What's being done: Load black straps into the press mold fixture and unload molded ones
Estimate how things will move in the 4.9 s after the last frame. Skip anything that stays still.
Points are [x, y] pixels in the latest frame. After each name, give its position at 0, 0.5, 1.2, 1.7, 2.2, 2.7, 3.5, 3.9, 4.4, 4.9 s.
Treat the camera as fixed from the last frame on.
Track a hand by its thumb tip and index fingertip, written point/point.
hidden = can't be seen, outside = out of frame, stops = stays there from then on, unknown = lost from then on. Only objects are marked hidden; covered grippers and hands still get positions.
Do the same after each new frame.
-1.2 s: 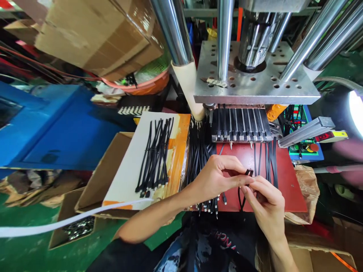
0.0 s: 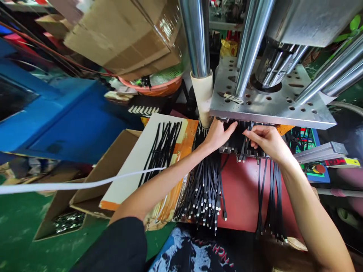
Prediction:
first pair of black straps: [242, 140] [238, 132] [240, 133] stops
second pair of black straps: hidden hidden hidden hidden [231, 191] [256, 201] [254, 211] [255, 214] [265, 172] [259, 143]
left hand: [235, 125]/[236, 118] [237, 159]/[245, 150] [246, 137]/[245, 125] [225, 169]/[229, 163] [240, 210]/[243, 214] [262, 223]/[264, 232] [267, 201]/[267, 202] [272, 202]/[265, 205] [253, 129]/[251, 133] [248, 160]/[253, 150]
right hand: [244, 132]/[250, 141] [240, 125]/[244, 129] [251, 129]/[245, 122] [234, 182]/[235, 178] [257, 222]/[262, 231] [255, 256]/[252, 252] [258, 219]/[255, 214] [250, 206]/[248, 212] [262, 174]/[269, 187] [252, 131]/[255, 138]

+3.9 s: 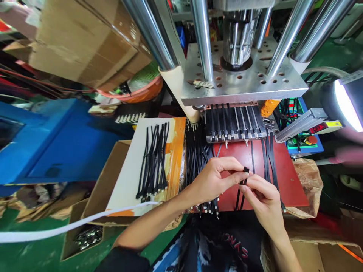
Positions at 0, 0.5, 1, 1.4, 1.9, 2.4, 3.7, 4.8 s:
second pair of black straps: [241, 190] [251, 152] [242, 126] [240, 120] [238, 131] [238, 120] [238, 120] hidden
third pair of black straps: hidden hidden hidden hidden hidden [220, 169] [249, 192] [257, 123]
left hand: [253, 176]/[251, 181] [236, 113]/[235, 119] [236, 145]/[239, 134] [244, 148]/[245, 132] [240, 108]/[238, 105] [219, 227]/[223, 208] [255, 177]/[260, 179] [248, 134]/[252, 125]
right hand: [240, 186]/[240, 191] [247, 154]/[257, 165] [234, 116]/[240, 123] [246, 117]/[243, 113] [245, 99]/[241, 98] [230, 198]/[231, 203] [251, 195]/[244, 190] [248, 114]/[256, 120]

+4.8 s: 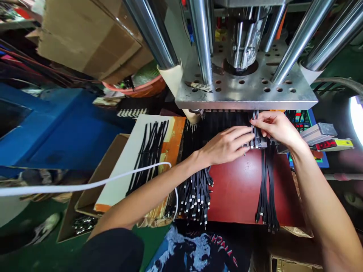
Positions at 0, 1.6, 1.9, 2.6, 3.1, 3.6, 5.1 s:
left hand: [247, 144]/[253, 134] [176, 252]/[184, 247] [194, 212]/[198, 220] [194, 212]/[193, 223] [179, 251]/[189, 237] [171, 205]/[175, 195] [168, 198]/[172, 193]
right hand: [249, 121]/[258, 129] [312, 229]/[313, 226] [265, 216]/[266, 221] [267, 215]/[267, 220] [265, 222]/[255, 209] [255, 133]/[252, 126] [276, 164]/[273, 159]

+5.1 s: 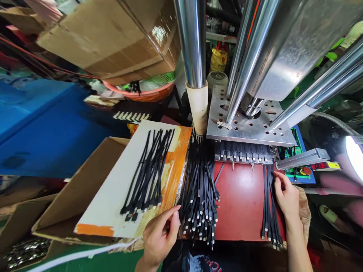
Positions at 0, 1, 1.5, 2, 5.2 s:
right hand: [277, 180]/[273, 174] [267, 207]/[261, 208] [283, 217]/[277, 217] [268, 212]/[277, 216] unknown

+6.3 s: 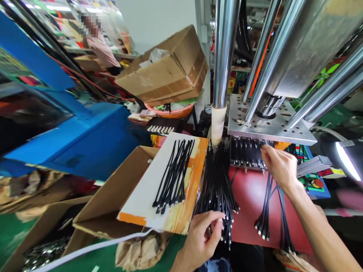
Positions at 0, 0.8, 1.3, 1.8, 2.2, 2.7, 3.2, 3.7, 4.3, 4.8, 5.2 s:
bunch of molded black straps: [251, 153] [269, 217] [270, 247] [189, 179] [181, 172] stops
fourth pair of black straps: hidden hidden hidden hidden hidden [239, 231] [254, 200] [269, 218] [281, 215] [267, 213] [258, 209]
left hand: [220, 221]/[225, 218] [273, 256]/outside outside [173, 217]/[175, 203] [179, 221]/[174, 199] [239, 220]/[244, 215] [262, 224]/[263, 238] [269, 225]/[273, 235] [270, 245]/[273, 256] [270, 202]/[269, 210] [265, 199]/[261, 205]

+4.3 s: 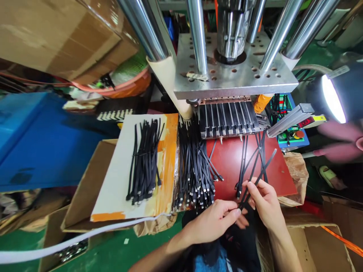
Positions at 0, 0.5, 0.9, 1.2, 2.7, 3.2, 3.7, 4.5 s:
fourth pair of black straps: [254, 180] [237, 184] [225, 184] [216, 186] [209, 123] [210, 123] [207, 121] [203, 121]
left hand: [245, 208]/[249, 213] [239, 173]/[240, 179] [230, 173]/[230, 177] [225, 174]/[226, 178] [204, 138]/[210, 132] [209, 140]/[211, 132] [218, 145]/[214, 127] [203, 139]/[205, 125]
right hand: [245, 184]/[241, 187] [237, 191]/[230, 181] [233, 186]/[225, 178] [219, 184]/[220, 192] [201, 110]/[212, 115] [203, 110]/[208, 111] [221, 123]/[213, 118] [219, 141]/[218, 137]

